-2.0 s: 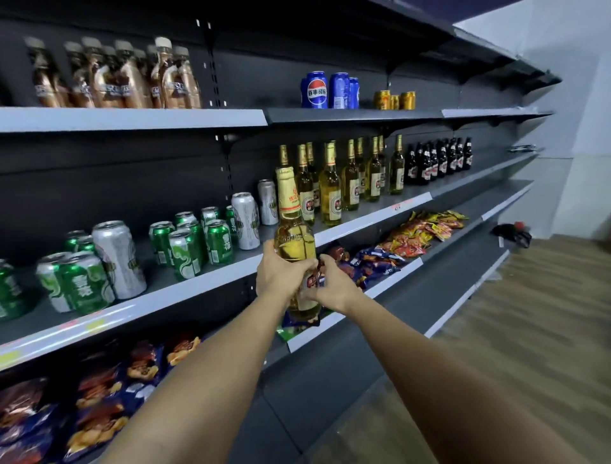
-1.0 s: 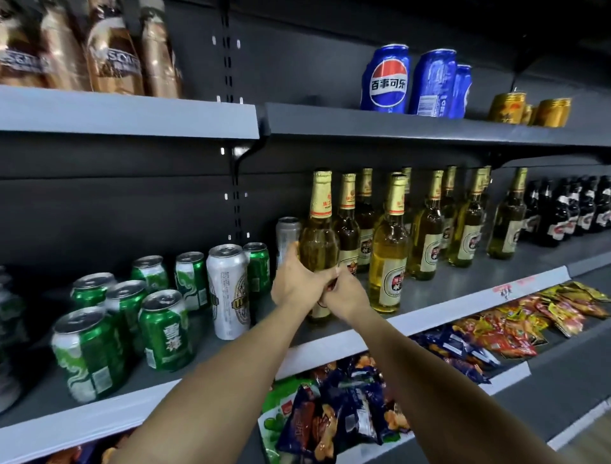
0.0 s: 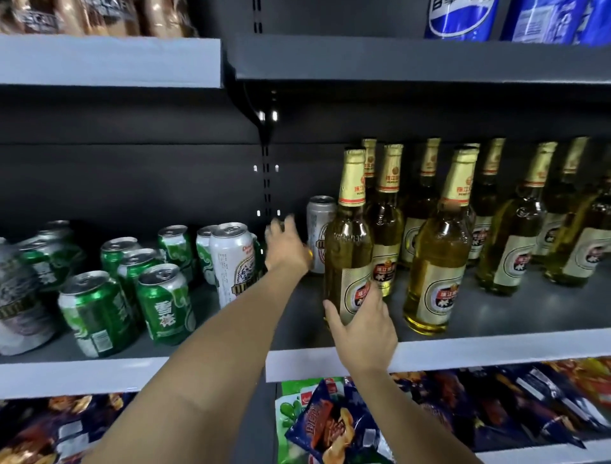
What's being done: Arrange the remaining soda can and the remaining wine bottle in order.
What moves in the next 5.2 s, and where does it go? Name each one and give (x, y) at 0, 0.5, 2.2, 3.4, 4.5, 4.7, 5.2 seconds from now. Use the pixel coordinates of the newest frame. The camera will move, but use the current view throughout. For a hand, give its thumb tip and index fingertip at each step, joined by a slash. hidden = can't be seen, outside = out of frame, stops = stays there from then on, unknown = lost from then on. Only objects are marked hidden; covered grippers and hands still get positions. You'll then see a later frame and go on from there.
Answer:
tall silver beer can: (320, 232) (320, 232) (320, 232) (316, 229) (268, 295) (186, 309) outside
short green beer can: (258, 254) hidden (227, 309) (217, 309) stops
left hand: (301, 245)/(287, 213) (299, 244)/(273, 224) (242, 295)/(207, 265) (324, 228)/(315, 230) (299, 300)/(251, 285) (224, 313)/(172, 305) (11, 316)/outside

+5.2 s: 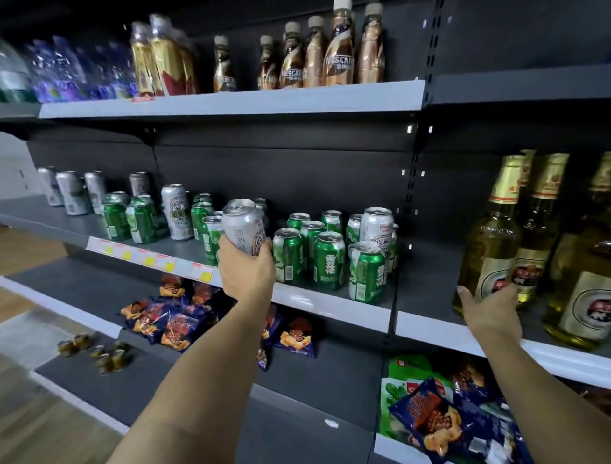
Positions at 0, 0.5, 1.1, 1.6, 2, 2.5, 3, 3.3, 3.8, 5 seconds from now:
golden glass beer bottle: (491, 244) (496, 247) (492, 245) (463, 239) (447, 223) (436, 214) (438, 210) (433, 206) stops
golden glass beer bottle: (587, 273) (587, 273) (587, 273) (587, 273) (587, 273) (587, 273) (587, 273) (587, 273) (601, 260) (447, 223)
tall silver beer can: (244, 239) (254, 232) (260, 239) stops
left hand: (267, 237)/(238, 241) (270, 232)/(246, 230) (310, 197)/(290, 187) (478, 277)/(444, 256) (452, 254)/(431, 237) (437, 238)/(418, 228) (449, 243)/(427, 235) (492, 246)/(481, 246) outside/(575, 258) (457, 255)/(432, 227)
right hand: (459, 288)/(506, 290) (462, 294)/(506, 291) (450, 292)/(497, 286) (445, 280)/(476, 274) (434, 267)/(452, 260) (435, 242)/(440, 245) (440, 277)/(440, 273) (484, 297)/(486, 289) (562, 313)/outside (426, 268)/(455, 261)

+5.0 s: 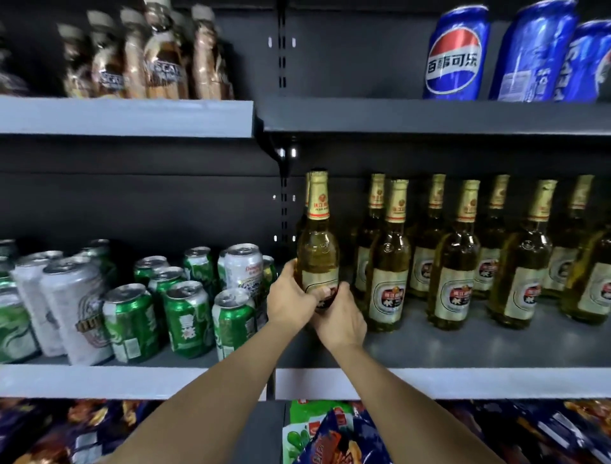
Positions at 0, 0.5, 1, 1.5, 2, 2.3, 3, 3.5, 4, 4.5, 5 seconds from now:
tall silver beer can: (244, 276) (244, 276) (244, 276) (244, 276) (245, 273) (263, 284) (146, 331) outside outside outside outside
left hand: (331, 288)/(304, 260) (322, 285)/(301, 264) (324, 289)/(305, 263) (254, 293)/(245, 281) (241, 293)/(222, 281) (243, 294)/(231, 284) (161, 388)/(146, 314) outside outside outside outside
right hand: (303, 306)/(331, 293) (302, 302)/(329, 289) (310, 308)/(340, 285) (273, 295)/(281, 284) (224, 277)/(254, 262) (244, 270)/(280, 257) (105, 306)/(167, 282) outside outside outside outside

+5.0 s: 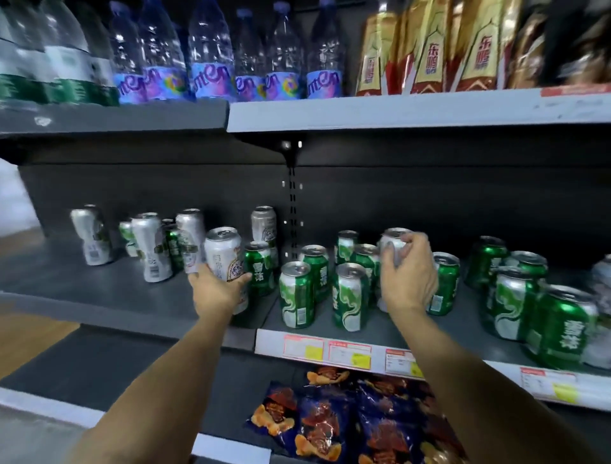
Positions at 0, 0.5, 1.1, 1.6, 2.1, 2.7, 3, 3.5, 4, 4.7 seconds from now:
tall silver beer can: outside outside outside outside outside outside outside outside outside (380, 371)
tall silver beer can: (225, 268) (228, 267) (203, 263) (198, 261) (197, 256) stops
tall silver beer can: (393, 268) (394, 271) (315, 209) (236, 268) stops
tall silver beer can: (601, 306) (601, 306) (601, 306) (601, 306) (601, 306) (601, 306) outside outside outside (283, 384)
left hand: (249, 273)/(216, 271) (251, 275)/(221, 268) (221, 268)/(195, 263) (209, 272)/(179, 260) (222, 260)/(203, 255) (584, 313)/(540, 279) outside/(601, 233) outside outside (304, 329)/(262, 347)
right hand: (389, 244)/(402, 241) (379, 253)/(414, 239) (289, 183)/(331, 177) (215, 251)/(248, 238) (282, 230)/(303, 206) outside outside outside outside (369, 336)/(399, 293)

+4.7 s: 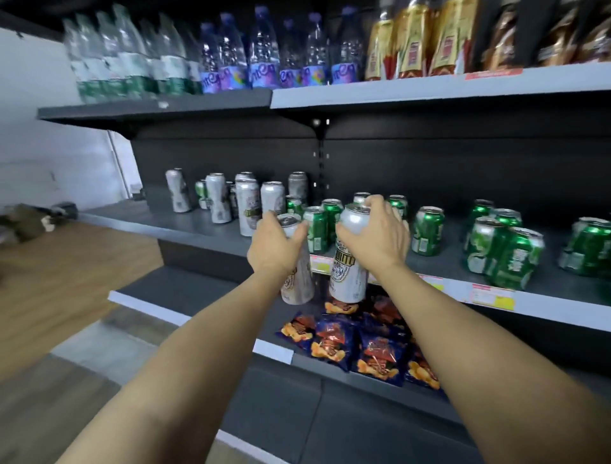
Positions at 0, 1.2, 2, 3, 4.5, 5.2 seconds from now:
tall silver beer can: (351, 254) (206, 204) (197, 203) hidden hidden hidden
tall silver beer can: (294, 259) (188, 200) (185, 203) hidden hidden hidden
left hand: (305, 220)/(281, 228) (190, 172)/(176, 177) (182, 185)/(168, 179) (465, 277)/(458, 263) outside outside
right hand: (341, 224)/(365, 205) (193, 187)/(210, 173) (205, 204)/(218, 189) (525, 329)/(573, 329) outside outside

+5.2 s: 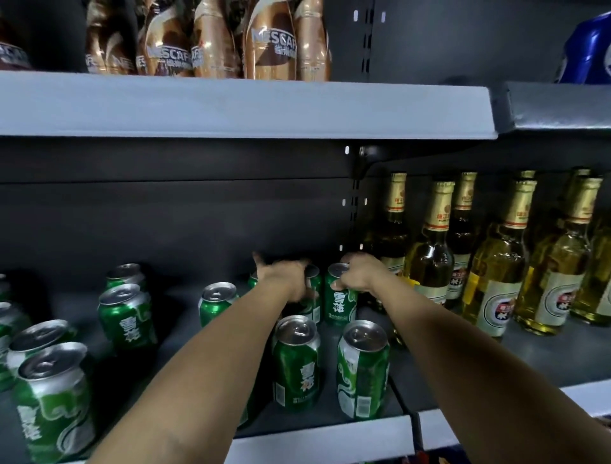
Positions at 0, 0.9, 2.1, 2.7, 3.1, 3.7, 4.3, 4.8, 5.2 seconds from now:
short green beer can: (363, 369) (363, 369) (348, 345) (328, 327) stops
short green beer can: (340, 292) (316, 286) (308, 287) stops
short green beer can: (308, 292) (284, 293) (280, 287) (311, 287) (278, 287) (269, 283) (261, 282) (264, 283) hidden
short green beer can: hidden hidden (242, 289) (245, 286) (247, 284) (231, 287) (224, 280) (219, 274) hidden
left hand: (320, 292)/(311, 264) (299, 276)/(283, 250) (301, 306)/(311, 307) (278, 269)/(279, 266) (246, 262)/(229, 254) (232, 276)/(229, 266) (227, 274)/(224, 260) (224, 261)/(215, 256) (188, 257)/(192, 252)
right hand: (331, 286)/(344, 265) (318, 272)/(328, 265) (345, 338)/(343, 302) (304, 265)/(316, 248) (269, 279)/(274, 253) (263, 290)/(265, 256) (247, 282)/(255, 256) (246, 269)/(248, 249) (190, 312)/(215, 282)

